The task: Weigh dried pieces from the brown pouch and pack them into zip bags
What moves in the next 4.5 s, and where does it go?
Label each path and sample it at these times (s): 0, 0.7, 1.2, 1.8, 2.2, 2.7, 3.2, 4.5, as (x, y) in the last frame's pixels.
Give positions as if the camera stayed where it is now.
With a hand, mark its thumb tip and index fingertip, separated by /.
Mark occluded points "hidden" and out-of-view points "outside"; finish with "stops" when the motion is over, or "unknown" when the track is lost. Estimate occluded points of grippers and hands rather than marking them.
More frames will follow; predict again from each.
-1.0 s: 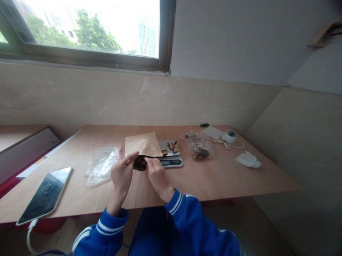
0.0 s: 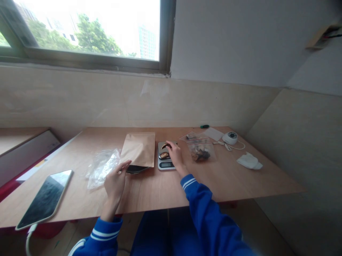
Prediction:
left hand: (126, 165)/(129, 161) (148, 167)/(152, 159) (161, 159)/(164, 152) (165, 156)/(167, 151) (160, 150)/(162, 149) (160, 148)/(159, 146) (165, 146)/(165, 146) (130, 161)/(135, 154)
right hand: (168, 146)/(166, 142) (172, 146)/(169, 144) (176, 149)/(175, 142) (175, 148)/(175, 144) (186, 148)/(183, 146) stops

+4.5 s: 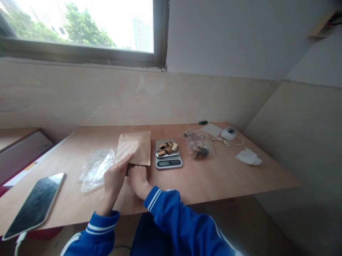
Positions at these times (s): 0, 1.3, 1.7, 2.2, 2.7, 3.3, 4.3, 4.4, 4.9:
clear zip bag with red seal: (97, 169) (97, 169) (97, 169) (97, 166) (87, 159) (94, 172) stops
left hand: (126, 161)/(131, 154) (122, 163)/(126, 156) (118, 170)/(127, 160) (106, 169)/(106, 169) (92, 164)/(89, 165) (127, 170)/(130, 159) (133, 153)/(135, 151) (132, 153)/(135, 151) (123, 152)/(126, 150)

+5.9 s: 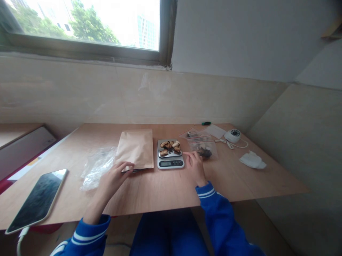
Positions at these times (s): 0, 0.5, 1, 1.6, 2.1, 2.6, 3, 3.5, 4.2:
left hand: (132, 169)/(133, 167) (113, 172)/(111, 169) (109, 170)/(109, 173) (114, 167)/(111, 161) (122, 168)/(121, 162) (129, 166)/(130, 162) (129, 165)/(130, 160) (132, 167)/(133, 163) (132, 169)/(134, 164)
right hand: (189, 157)/(183, 154) (195, 158)/(192, 152) (194, 161)/(190, 156) (175, 155)/(171, 149) (177, 157)/(172, 151) (165, 166)/(157, 162) (138, 171)/(134, 166) (135, 167)/(129, 158) (136, 161)/(134, 153)

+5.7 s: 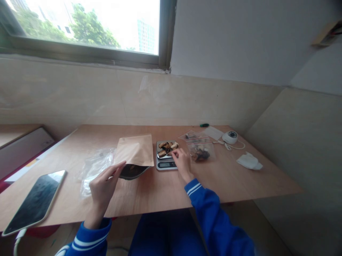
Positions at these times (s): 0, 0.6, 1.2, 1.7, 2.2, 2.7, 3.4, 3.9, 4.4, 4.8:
brown paper pouch: (135, 153) (137, 151) (140, 149) stops
clear zip bag with red seal: (96, 169) (96, 169) (96, 169) (96, 169) (96, 169) (107, 169) (138, 168) (152, 165) (162, 151) (159, 152)
small brown dried slice: (172, 154) (171, 164) (167, 175) (172, 155) (175, 155) (175, 155) (175, 155) hidden hidden hidden
left hand: (122, 168)/(124, 163) (130, 169)/(131, 167) (130, 169)/(130, 167) (132, 168)/(132, 168) (114, 173)/(113, 169) unknown
right hand: (174, 152)/(173, 154) (183, 159)/(180, 158) (169, 179)/(168, 176) (173, 157)/(171, 150) (193, 166)/(189, 160) (172, 184)/(165, 175) (155, 173)/(154, 167) (163, 163)/(164, 169) (168, 154)/(169, 144) (174, 150)/(168, 147)

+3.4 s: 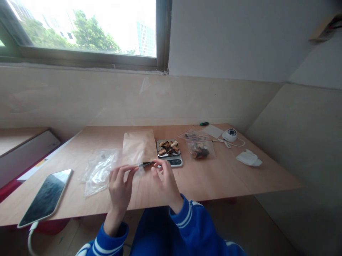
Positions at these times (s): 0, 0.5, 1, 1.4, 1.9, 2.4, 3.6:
clear zip bag with red seal: (134, 160) (146, 158) (156, 146) (154, 147) (157, 150) (153, 152) (145, 151)
handful of dried brown pieces: (169, 148) (169, 148) (170, 147) (169, 147) (160, 145) (159, 146) (146, 152)
left hand: (130, 169)/(130, 168) (132, 163)/(132, 164) (145, 147)/(145, 148) (144, 149)/(143, 149) (149, 150)/(148, 151) (142, 153)/(142, 155) (132, 154)/(132, 157)
right hand: (154, 169)/(152, 164) (162, 160)/(162, 166) (168, 153)/(168, 143) (173, 149)/(167, 146) (162, 142)/(154, 139) (161, 143)/(150, 141) (164, 141)/(161, 136)

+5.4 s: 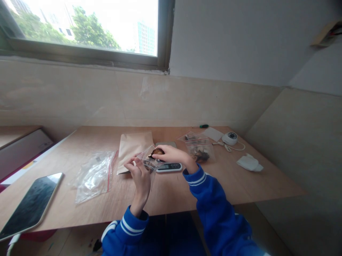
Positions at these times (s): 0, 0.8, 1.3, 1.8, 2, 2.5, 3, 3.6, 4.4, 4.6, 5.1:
clear zip bag with red seal: (149, 161) (149, 163) (152, 165) (160, 177) (170, 174) (163, 172) (166, 180) (166, 191) (165, 194) (163, 194) (162, 193)
handful of dried brown pieces: (149, 164) (151, 161) (155, 163) (165, 177) (175, 174) (165, 175) (168, 183) (167, 194) (168, 195) (166, 196) (166, 193)
right hand: (152, 156)/(152, 154) (173, 153)/(171, 152) (171, 145)/(165, 143) (174, 155)/(173, 158) (188, 154)/(186, 157) (186, 163)/(182, 162) (190, 171)/(185, 171) (192, 175)/(187, 173) (193, 174)/(186, 171) (190, 175)/(184, 171) (190, 176)/(185, 175)

